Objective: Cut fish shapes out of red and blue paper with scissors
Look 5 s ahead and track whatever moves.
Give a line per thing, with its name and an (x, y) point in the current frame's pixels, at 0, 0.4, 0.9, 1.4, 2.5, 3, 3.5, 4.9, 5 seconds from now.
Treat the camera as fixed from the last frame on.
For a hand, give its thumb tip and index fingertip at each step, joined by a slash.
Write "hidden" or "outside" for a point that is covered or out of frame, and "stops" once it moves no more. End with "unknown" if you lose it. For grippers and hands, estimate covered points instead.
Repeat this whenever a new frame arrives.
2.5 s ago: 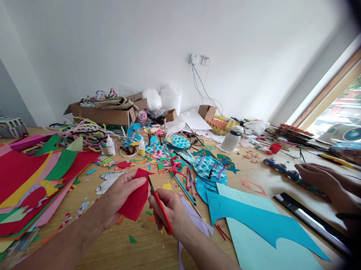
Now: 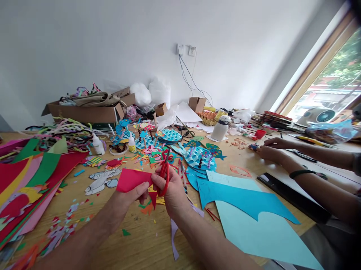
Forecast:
red paper piece: (134, 181) (111, 170) (111, 170) (112, 170) (112, 170) (114, 169) (134, 175) (124, 185) (124, 185)
red-handled scissors: (166, 171) (151, 187) (145, 196) (146, 196) (146, 195) (159, 176) (168, 167) (150, 191) (150, 191)
left hand: (149, 182)/(147, 193) (131, 166)/(127, 176) (130, 166)/(132, 167) (131, 167)/(133, 171) (131, 168)/(132, 171) (134, 169)/(130, 178) (144, 178)/(146, 179) (133, 167)/(131, 169) (134, 167)/(132, 169)
right hand: (152, 175)/(158, 172) (141, 182)/(144, 196) (131, 194)/(141, 206) (132, 193)/(142, 205) (132, 192)/(142, 205) (142, 182)/(150, 182) (152, 173)/(161, 171) (139, 193)/(146, 199) (138, 193)/(146, 199)

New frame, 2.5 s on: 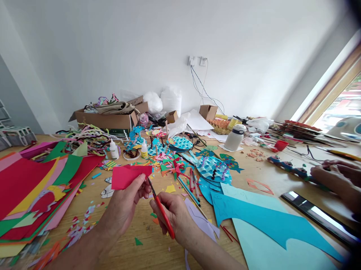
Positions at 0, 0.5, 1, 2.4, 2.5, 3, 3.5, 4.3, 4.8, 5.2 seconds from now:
red paper piece: (130, 176) (132, 175) (149, 183) (141, 192) (141, 192) (140, 191) (141, 191) (152, 180) (145, 190) (154, 199)
red-handled scissors: (160, 204) (174, 185) (183, 177) (164, 200) (164, 200) (164, 199) (162, 202) (168, 197) (175, 186) (173, 187)
left hand: (148, 175)/(148, 178) (149, 177)/(146, 186) (159, 187)/(160, 188) (150, 175)/(148, 176) (151, 175)/(148, 177) (151, 175)/(148, 177) (153, 176)/(149, 178) (153, 177)/(153, 178) (156, 182)/(155, 177) (164, 187)/(165, 192)
right hand: (147, 199)/(156, 214) (158, 191)/(165, 191) (168, 182)/(175, 180) (153, 202)/(160, 209) (153, 202)/(160, 208) (152, 200)/(160, 209) (149, 202)/(161, 211) (155, 198)/(159, 202) (164, 184)/(167, 191) (164, 187)/(165, 192)

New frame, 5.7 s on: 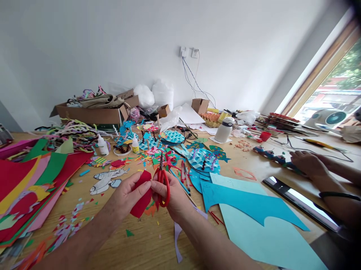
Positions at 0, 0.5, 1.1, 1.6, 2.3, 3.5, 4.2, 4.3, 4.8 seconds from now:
red paper piece: (142, 195) (140, 200) (138, 193) (133, 189) (135, 190) (134, 192) (134, 194) stops
red-handled scissors: (162, 179) (160, 181) (158, 184) (152, 193) (153, 193) (154, 194) (154, 194) (154, 194) (155, 190)
left hand: (153, 181)/(153, 186) (151, 181)/(150, 185) (148, 177)/(146, 173) (140, 171)/(140, 169) (140, 172)/(141, 171) (141, 173)/(141, 171) (143, 175)/(142, 173) (144, 176)/(145, 176) (146, 177)/(145, 179)
right hand: (149, 183)/(155, 183) (148, 185)/(153, 184) (146, 182)/(153, 189) (137, 194)/(153, 201) (138, 193)/(149, 203) (138, 193)/(149, 202) (138, 193)/(150, 201) (139, 192)/(151, 201) (143, 187)/(153, 197)

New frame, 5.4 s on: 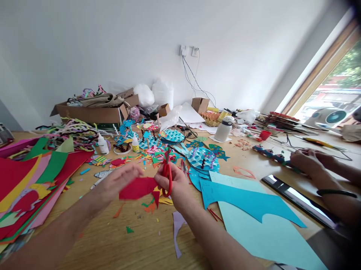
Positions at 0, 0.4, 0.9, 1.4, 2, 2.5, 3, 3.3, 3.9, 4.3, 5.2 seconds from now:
red paper piece: (139, 187) (138, 175) (130, 173) (115, 167) (120, 169) (120, 169) stops
red-handled scissors: (168, 170) (171, 168) (162, 176) (149, 194) stops
left hand: (140, 169)/(142, 175) (150, 179)/(148, 189) (142, 174)/(139, 186) (135, 165)/(136, 167) (137, 169)/(138, 171) stops
right hand: (153, 177)/(160, 173) (158, 171)/(163, 170) (149, 178)/(154, 179) (138, 189)/(144, 204) stops

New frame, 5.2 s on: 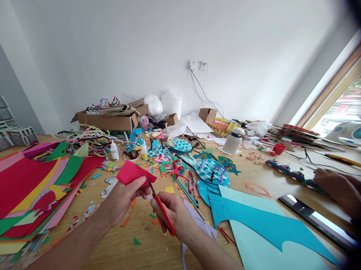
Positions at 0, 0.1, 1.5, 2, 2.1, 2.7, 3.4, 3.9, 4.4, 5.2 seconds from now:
red paper piece: (134, 174) (135, 174) (136, 173) (137, 173) (137, 173) (137, 174) (142, 180) (143, 182) (143, 181) (140, 178)
left hand: (148, 178)/(150, 182) (148, 178)/(150, 182) (147, 179)/(148, 183) (148, 178)/(146, 184) (148, 178)/(146, 184) (145, 175)/(141, 181) (152, 179)/(150, 187) (153, 180)/(151, 186) (152, 179)/(152, 185) (150, 177)/(148, 184)
right hand: (147, 199)/(154, 212) (147, 200)/(154, 212) (147, 201)/(158, 213) (147, 203)/(158, 213) (147, 203)/(158, 213) (146, 200)/(157, 212) (154, 197)/(150, 212) (154, 196)/(151, 212) (154, 195)/(152, 211) (149, 197)/(154, 213)

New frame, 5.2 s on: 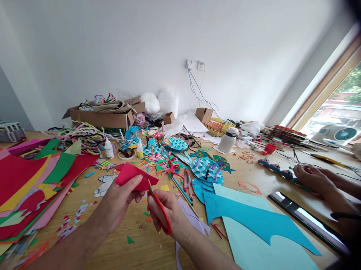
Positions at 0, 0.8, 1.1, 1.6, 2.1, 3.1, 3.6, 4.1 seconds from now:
right hand: (144, 195)/(149, 211) (146, 197)/(147, 212) (145, 196)/(148, 212) (142, 200)/(152, 211) (143, 197)/(150, 213) (141, 201)/(153, 212) stops

